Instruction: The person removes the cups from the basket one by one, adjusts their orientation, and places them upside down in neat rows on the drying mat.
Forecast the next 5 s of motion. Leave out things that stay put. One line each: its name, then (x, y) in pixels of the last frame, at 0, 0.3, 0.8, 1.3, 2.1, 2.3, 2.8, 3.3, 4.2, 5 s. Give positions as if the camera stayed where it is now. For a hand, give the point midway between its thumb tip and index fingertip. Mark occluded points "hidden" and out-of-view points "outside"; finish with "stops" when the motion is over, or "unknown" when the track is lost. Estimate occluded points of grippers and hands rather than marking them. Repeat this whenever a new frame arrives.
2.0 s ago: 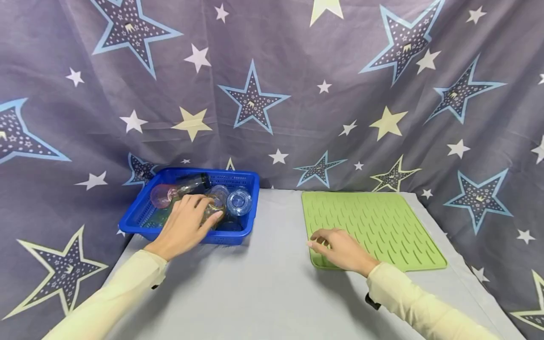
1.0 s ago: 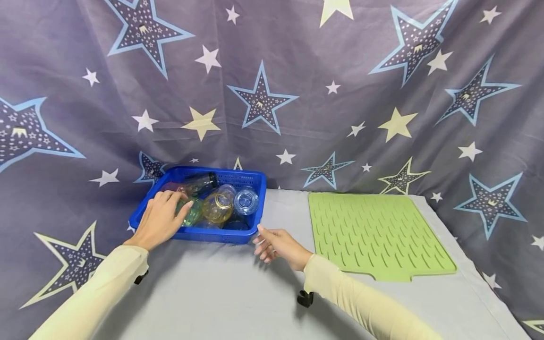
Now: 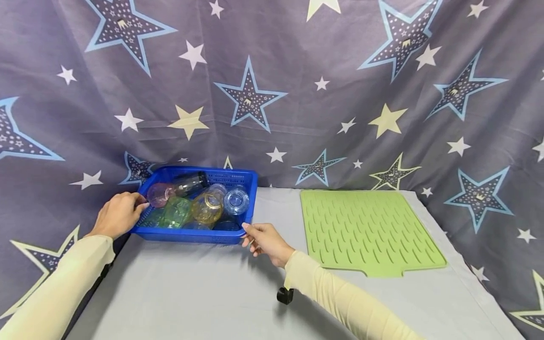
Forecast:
light green transparent cup: (175, 212) (175, 212) (175, 212) (175, 212) (172, 210) (172, 211) (170, 206) (169, 195) (189, 188) (226, 196)
left hand: (143, 203) (148, 203) (164, 202) (165, 202) (152, 206) (151, 208) (150, 200) (150, 191) (172, 188) (207, 193)

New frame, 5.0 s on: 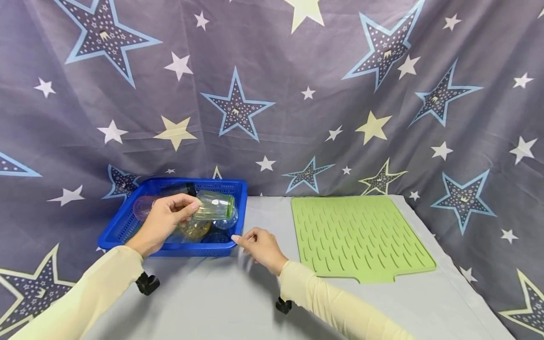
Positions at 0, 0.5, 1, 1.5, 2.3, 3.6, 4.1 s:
light green transparent cup: (214, 207) (229, 212) (243, 210) (272, 210) (316, 203) (362, 196) (374, 197)
left hand: (195, 204) (209, 211) (220, 228) (227, 244) stops
right hand: (231, 238) (235, 213) (249, 207) (277, 202) (316, 194) (362, 188) (373, 189)

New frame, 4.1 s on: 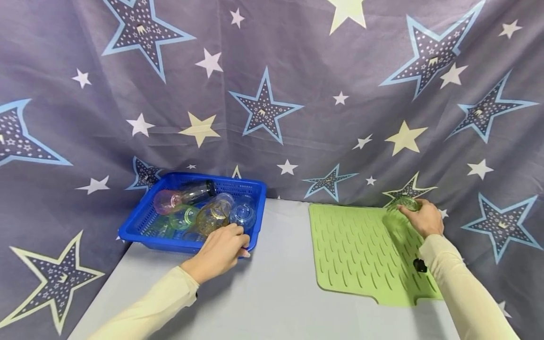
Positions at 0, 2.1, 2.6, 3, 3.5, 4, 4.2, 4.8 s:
light green transparent cup: (401, 212) (413, 216) stops
right hand: (400, 202) (423, 218) (415, 211) (385, 211) (341, 219) (302, 231) (286, 236) (248, 244)

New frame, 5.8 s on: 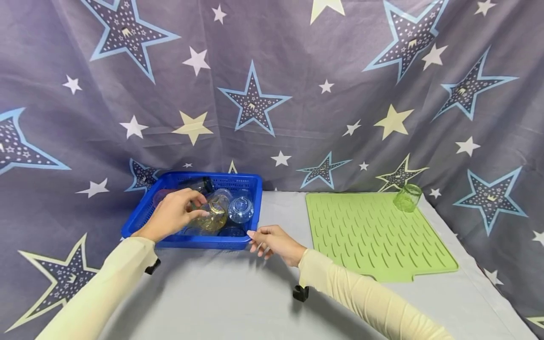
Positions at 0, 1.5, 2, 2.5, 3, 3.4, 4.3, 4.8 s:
amber transparent cup: (212, 214) (207, 212) (205, 208) (210, 205) (225, 211) (233, 218) (247, 223) (260, 223)
left hand: (202, 209) (187, 205) (181, 206) (188, 205) (204, 210) (212, 213) (226, 219) (232, 223)
right hand: (242, 237) (243, 237) (243, 237) (243, 237) (243, 238) (244, 237) (256, 217) (267, 215)

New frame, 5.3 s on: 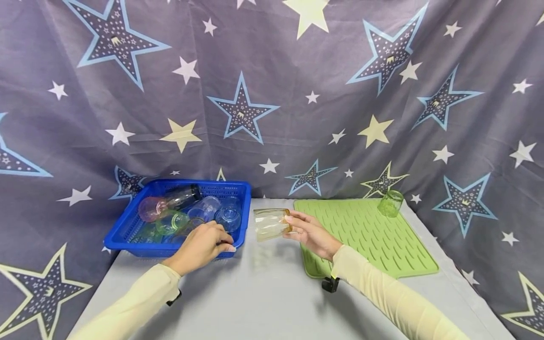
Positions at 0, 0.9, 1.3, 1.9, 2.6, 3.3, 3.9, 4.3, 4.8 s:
amber transparent cup: (272, 224) (309, 224) (329, 222) (360, 218) (391, 217) (399, 217) (397, 218) (397, 218) (404, 219)
right hand: (280, 215) (311, 212) (331, 209) (360, 204) (385, 203) (393, 206) (393, 206) (392, 204) (364, 201)

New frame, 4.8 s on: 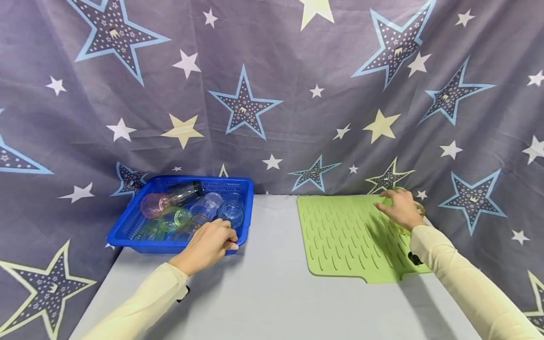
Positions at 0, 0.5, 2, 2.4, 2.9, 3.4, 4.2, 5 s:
left hand: (232, 242) (230, 242) (229, 244) (227, 242) (183, 218) (146, 207) (140, 197) (131, 201)
right hand: (369, 199) (331, 207) (238, 241) stops

